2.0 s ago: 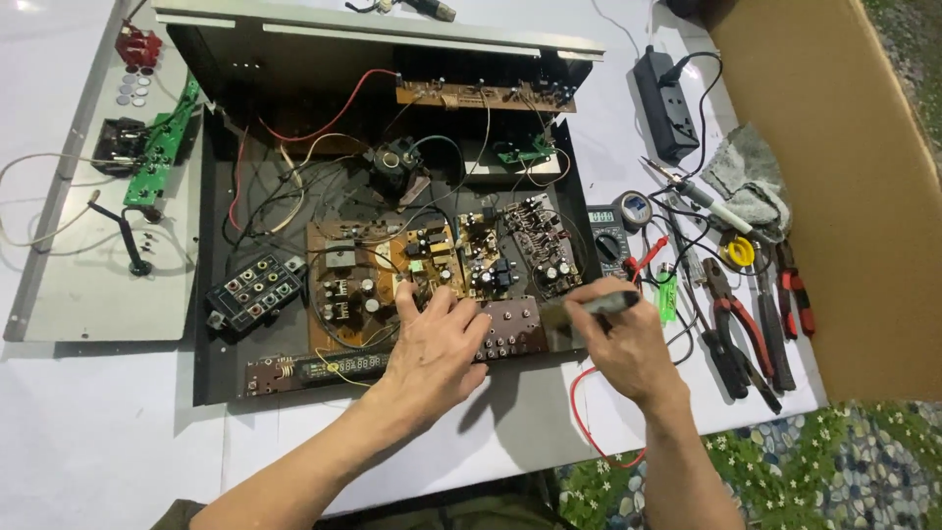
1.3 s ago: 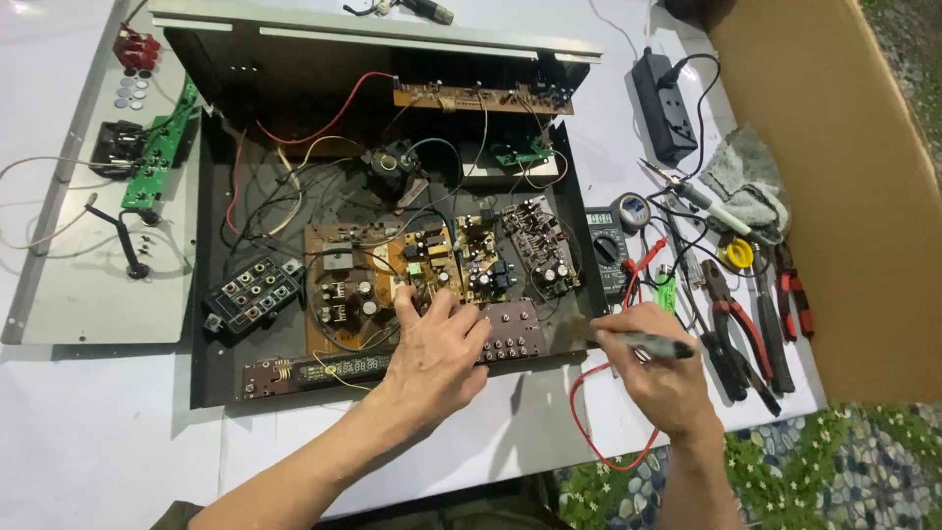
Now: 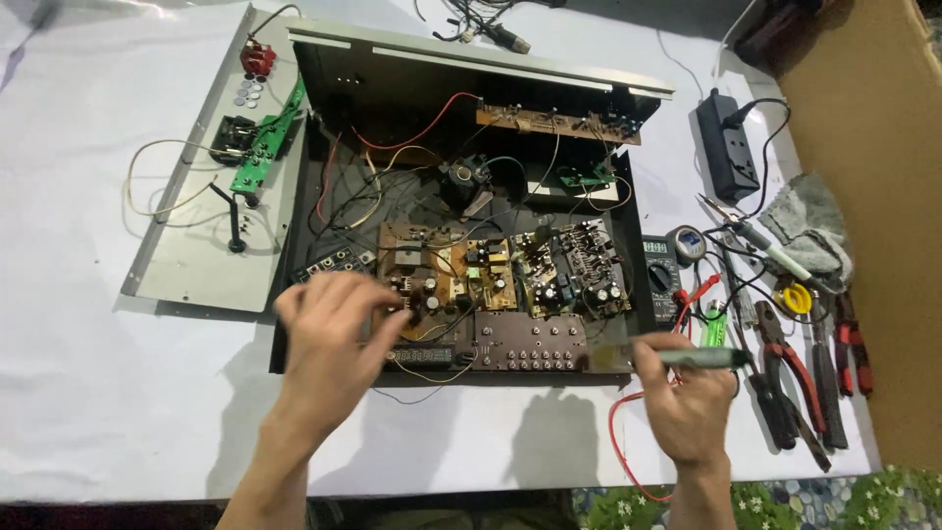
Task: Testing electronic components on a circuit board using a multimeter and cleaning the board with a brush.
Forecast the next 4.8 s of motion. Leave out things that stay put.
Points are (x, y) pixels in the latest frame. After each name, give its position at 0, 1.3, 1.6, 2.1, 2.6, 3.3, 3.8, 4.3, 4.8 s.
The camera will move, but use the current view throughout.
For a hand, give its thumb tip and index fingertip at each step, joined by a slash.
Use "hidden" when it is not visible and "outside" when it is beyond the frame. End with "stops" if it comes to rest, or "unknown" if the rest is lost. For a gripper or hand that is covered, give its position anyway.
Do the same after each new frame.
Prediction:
paintbrush with grey handle: (670, 356) (630, 378) (622, 367) (704, 302) (651, 265) (642, 282) (642, 270) stops
left hand: (409, 317)/(399, 301) (403, 378)/(385, 343) (403, 377)/(383, 342) (437, 376)/(404, 332) (524, 326)/(521, 293) (509, 311)/(514, 293) (543, 308)/(552, 282) (517, 303)/(535, 288) (525, 299)/(522, 279)
right hand: (644, 347)/(633, 350) (613, 371)/(600, 362) (610, 360)/(597, 351) (693, 292)/(679, 287) (636, 252)/(624, 250) (631, 271)/(617, 270) (629, 259)/(617, 248) (629, 259)/(614, 247) (627, 262)/(608, 255)

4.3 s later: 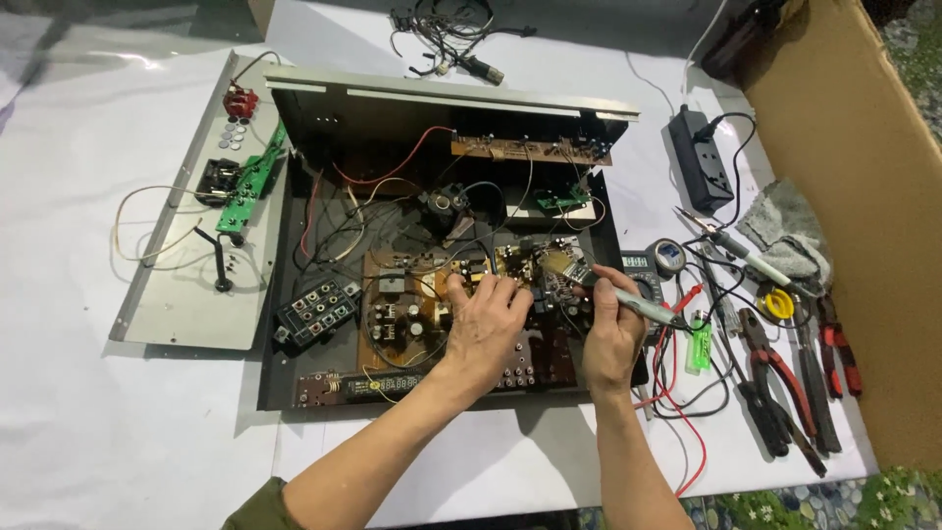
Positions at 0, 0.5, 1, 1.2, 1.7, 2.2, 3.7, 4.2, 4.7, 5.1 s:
paintbrush with grey handle: (611, 291) (610, 294) (823, 351) (804, 331) (797, 359) (787, 400) stops
left hand: (503, 324)/(520, 309) (510, 320)/(506, 301) (474, 331)/(477, 300) (477, 332)/(480, 301) (480, 322)/(476, 299) (436, 293)/(433, 277) (455, 326)/(444, 309) (448, 320)/(441, 310) stops
right hand: (606, 277)/(591, 266) (604, 280)/(586, 274) (809, 335)/(773, 315) (783, 331)/(793, 346) (736, 305)/(754, 297) (537, 282)/(536, 276) (716, 306)/(708, 304) (698, 332)/(701, 326) (744, 333)/(746, 329) (735, 331)/(750, 325)

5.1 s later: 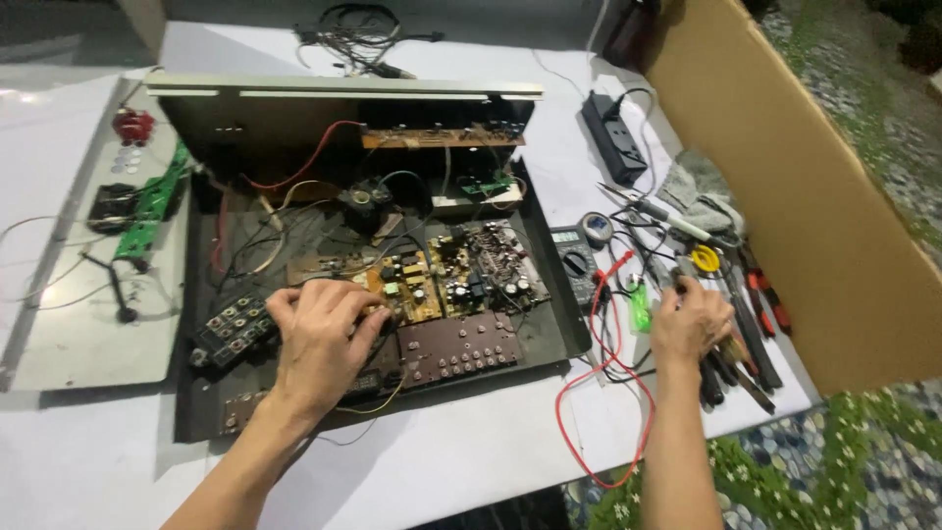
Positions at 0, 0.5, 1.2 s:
thin metal tweezers: hidden (650, 268) (707, 287)
right hand: (671, 292)/(683, 283) (667, 288)/(676, 291) (705, 291)/(709, 287)

